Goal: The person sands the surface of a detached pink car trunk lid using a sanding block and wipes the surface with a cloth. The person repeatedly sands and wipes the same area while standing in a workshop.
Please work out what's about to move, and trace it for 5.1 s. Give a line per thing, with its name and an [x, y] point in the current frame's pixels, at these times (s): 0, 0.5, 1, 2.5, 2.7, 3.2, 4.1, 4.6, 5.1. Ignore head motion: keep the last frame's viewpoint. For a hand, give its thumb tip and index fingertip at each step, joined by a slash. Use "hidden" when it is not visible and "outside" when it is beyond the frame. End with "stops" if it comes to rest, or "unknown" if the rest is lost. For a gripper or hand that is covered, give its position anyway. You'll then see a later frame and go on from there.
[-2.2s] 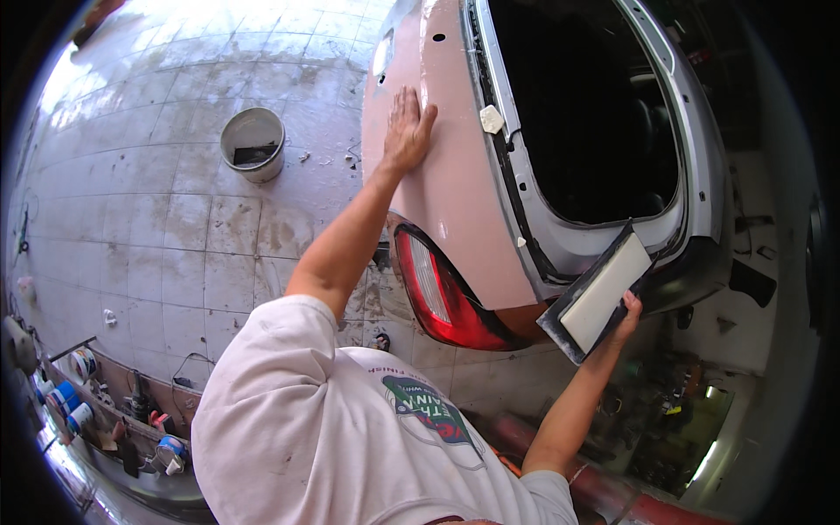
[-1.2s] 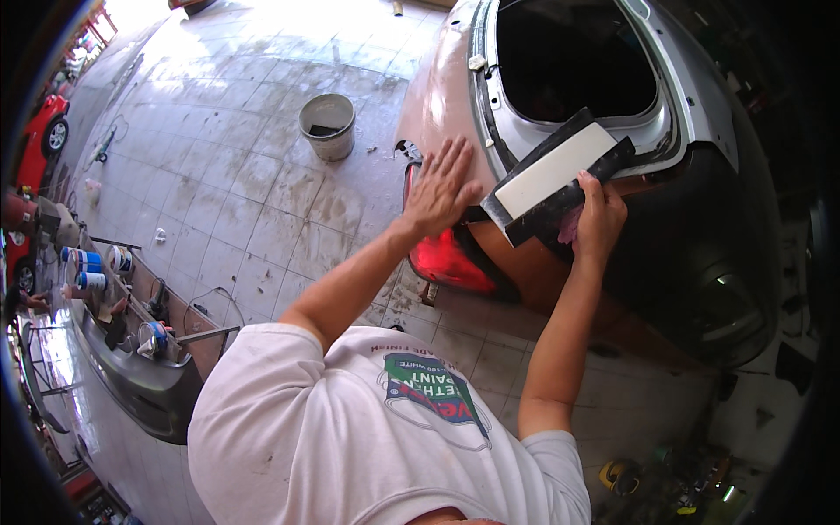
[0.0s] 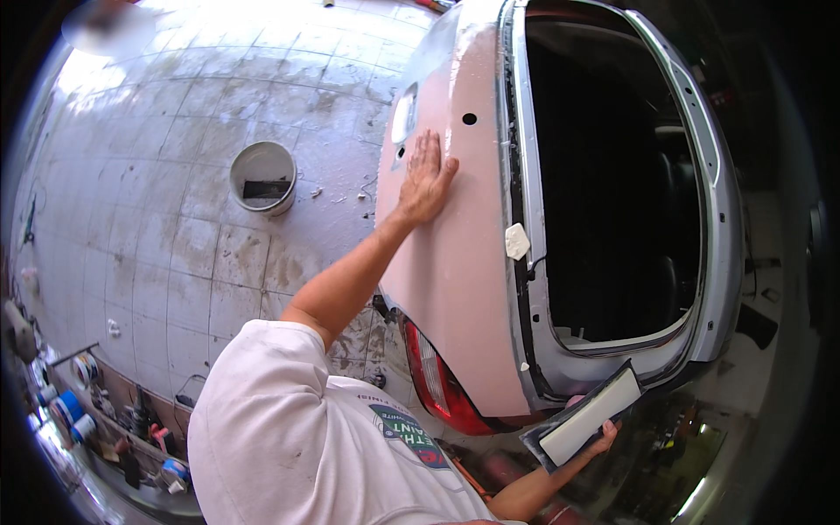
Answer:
sanding block wrapped in black sandpaper: [587, 417] [586, 423] [581, 385] [352, 309] [352, 268] [416, 307] [392, 204] [408, 183] [397, 210]
pink cloth: [575, 400] [574, 409] hidden [412, 276] [505, 143] [495, 164] [503, 162] [497, 156] [506, 157]
left hand: [453, 159]/[430, 132] [452, 54]/[444, 54] [454, 188]/[428, 154] [347, 285]/[368, 290] [355, 246]/[369, 247] [429, 293]/[409, 264] [396, 185]/[374, 159] [424, 171]/[425, 160] [405, 201]/[407, 184]
right hand: [609, 421]/[612, 398] [611, 426]/[607, 403] [604, 397]/[608, 380] [393, 307]/[406, 280] [487, 180]/[504, 134] [492, 171]/[499, 150] [492, 163]/[499, 146] [485, 164]/[502, 153] [485, 160]/[503, 148]

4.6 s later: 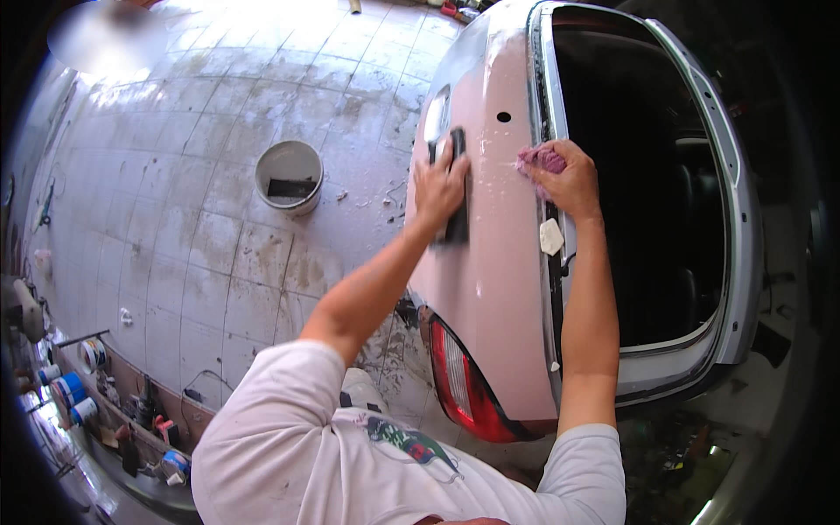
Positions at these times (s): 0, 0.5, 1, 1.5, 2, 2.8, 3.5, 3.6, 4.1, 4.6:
sanding block wrapped in black sandpaper: [451, 186] [438, 212] [431, 203] [436, 171] [466, 166] [465, 237] [460, 129] [483, 165] [493, 170] [487, 177]
pink cloth: [541, 163] [549, 165] [539, 147] [527, 126] [540, 138] [548, 149] [546, 138] [553, 147] stops
left hand: [467, 176]/[469, 166] [447, 204]/[450, 188] [448, 201]/[446, 180] [453, 163]/[451, 152] [477, 145]/[465, 132] [479, 211]/[473, 182] [476, 109]/[463, 102] [490, 141]/[476, 124] [499, 135]/[487, 124] [498, 145]/[486, 128]
right hand: [529, 170]/[545, 160] [529, 166]/[545, 157] [524, 151]/[542, 141] [517, 140]/[536, 133] [531, 144]/[538, 126] [538, 146]/[547, 133] [537, 139]/[545, 128] [542, 145]/[548, 134] [546, 147]/[554, 136] [548, 151]/[554, 138]

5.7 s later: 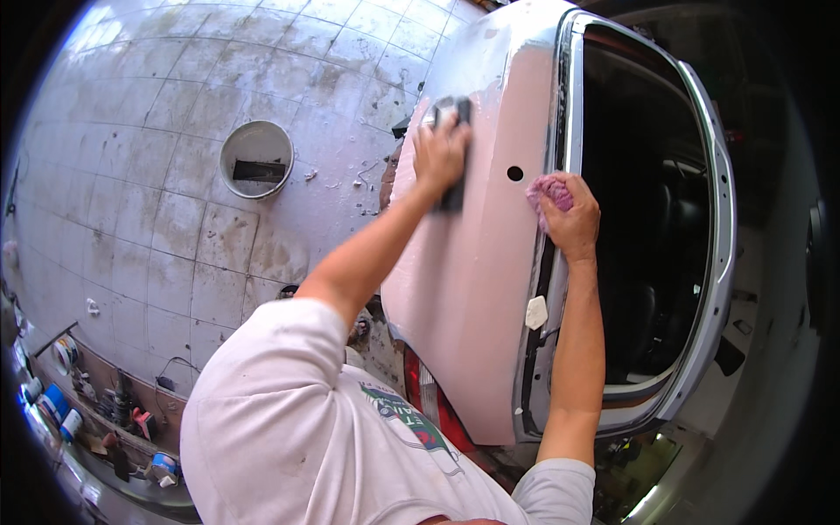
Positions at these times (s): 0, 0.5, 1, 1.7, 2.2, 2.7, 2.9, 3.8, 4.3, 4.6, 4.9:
sanding block wrapped in black sandpaper: [450, 154] [433, 183] [406, 178] [449, 289] [442, 339] [421, 338] [432, 250] [441, 250] [450, 235] [461, 210] [439, 164]
pink cloth: [550, 196] [541, 178] [526, 153] [549, 167] [539, 148] [536, 151] [533, 145] [545, 173] [549, 185] [550, 188] [540, 174]
left hand: [462, 131]/[449, 116] [448, 165]/[443, 150] [425, 159]/[422, 142] [461, 277]/[451, 247] [454, 325]/[439, 293] [429, 314]/[417, 290] [443, 230]/[436, 208] [462, 224]/[453, 195] [471, 205]/[456, 176] [480, 178]/[470, 150] [464, 154]/[453, 132]
right hand: [536, 189]/[547, 177] [532, 178]/[542, 166] [521, 161]/[531, 145] [536, 162]/[547, 147] [535, 151]/[545, 129] [532, 153]/[544, 130] [528, 151]/[538, 126] [534, 170]/[542, 156] [539, 180]/[548, 168] [539, 183]/[548, 171] [536, 175]/[546, 162]

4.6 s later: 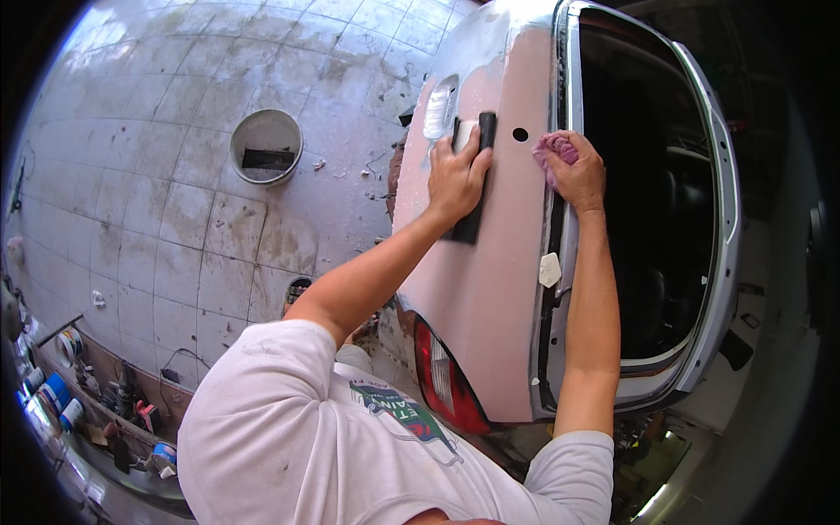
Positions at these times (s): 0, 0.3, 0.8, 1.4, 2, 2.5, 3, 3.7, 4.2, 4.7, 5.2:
sanding block wrapped in black sandpaper: [469, 176] [445, 135] [456, 141] [484, 180] [464, 189] [480, 172] [471, 156] [422, 127] [421, 157] [456, 138] [449, 114]
pink cloth: [555, 151] [544, 138] [549, 142] [557, 152] [555, 153] [556, 152] [555, 154] [542, 129] [550, 139] [538, 132] [532, 120]
left hand: [486, 144]/[475, 119] [469, 124]/[458, 105] [471, 124]/[458, 104] [502, 146]/[486, 121] [485, 177]/[477, 142] [498, 142]/[483, 115] [487, 128]/[478, 103] [449, 123]/[444, 108] [443, 136]/[427, 120] [468, 111]/[463, 101] [466, 95]/[461, 86]
right hand: [544, 146]/[552, 135] [540, 138]/[549, 126] [540, 140]/[550, 130] [548, 150]/[557, 136] [548, 147]/[555, 136] [546, 148]/[554, 137] [545, 150]/[553, 137] [541, 136]/[550, 123] [541, 136]/[549, 125] [530, 134]/[542, 124] [527, 130]/[539, 122]

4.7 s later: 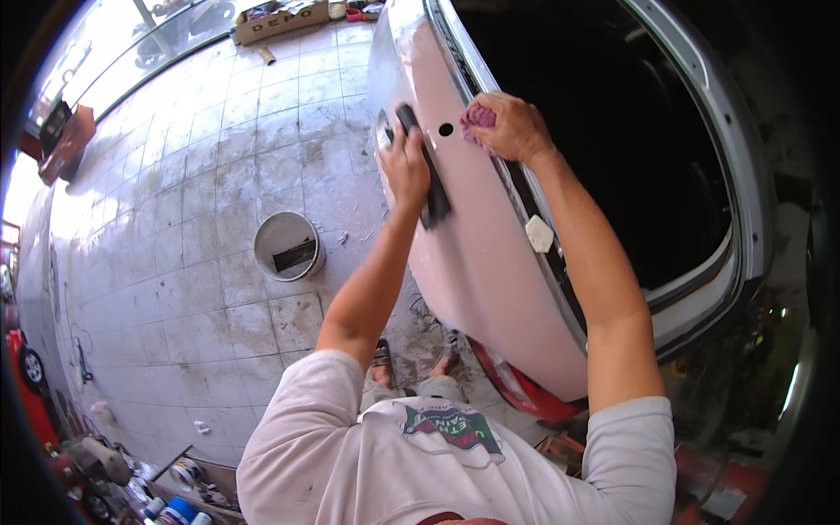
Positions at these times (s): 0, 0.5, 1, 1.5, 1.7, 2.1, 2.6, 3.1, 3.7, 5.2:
sanding block wrapped in black sandpaper: [421, 167] [406, 150] [409, 157] [404, 167] [456, 223] [461, 202] [414, 186] [422, 202] [472, 240] [478, 291]
pink cloth: [478, 121] [465, 115] [476, 120] [483, 120] [499, 126] [508, 124] [501, 119] [494, 117] [503, 123] [493, 108]
left hand: [415, 140]/[410, 132] [407, 127]/[402, 120] [410, 135]/[404, 119] [406, 143]/[400, 134] [456, 193]/[439, 171] [456, 175]/[431, 163] [418, 158]/[393, 153] [432, 179]/[409, 168] [473, 218]/[445, 198] [481, 271]/[451, 246]
right hand: [471, 127]/[477, 112] [465, 126]/[473, 111] [468, 128]/[476, 112] [471, 124]/[477, 109] [488, 129]/[492, 114] [494, 126]/[495, 111] [493, 121]/[490, 105] [490, 121]/[489, 105] [493, 123]/[494, 108] [482, 113]/[483, 95]

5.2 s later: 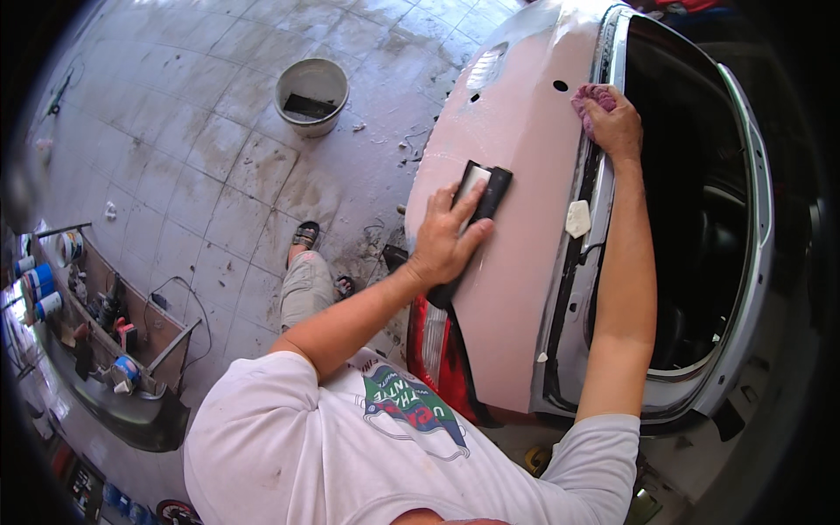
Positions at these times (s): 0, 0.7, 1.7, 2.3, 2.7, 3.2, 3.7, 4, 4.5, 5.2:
sanding block wrapped in black sandpaper: [467, 231] [505, 76] [503, 63] [514, 87] [509, 62] [507, 81] [488, 112] [476, 118] [484, 104] [487, 141]
pink cloth: [593, 102] [588, 85] [582, 86] [594, 100] [595, 96] [594, 95] [590, 89] [582, 75] [577, 67] [590, 83]
left hand: [485, 214]/[472, 173] [527, 56]/[520, 49] [522, 53]/[513, 45] [530, 70]/[518, 52] [522, 43]/[506, 37] [524, 64]/[507, 53] [500, 92]/[485, 71] [492, 103]/[495, 95] [505, 92]/[505, 75] [498, 121]/[496, 112]
right hand: [583, 98]/[593, 88] [580, 81]/[586, 75] [576, 86]/[583, 80] [585, 95]/[592, 86] [586, 91]/[593, 79] [587, 92]/[592, 81] [579, 81]/[588, 75] [575, 70]/[583, 62] [574, 69]/[586, 55] [581, 75]/[590, 66]

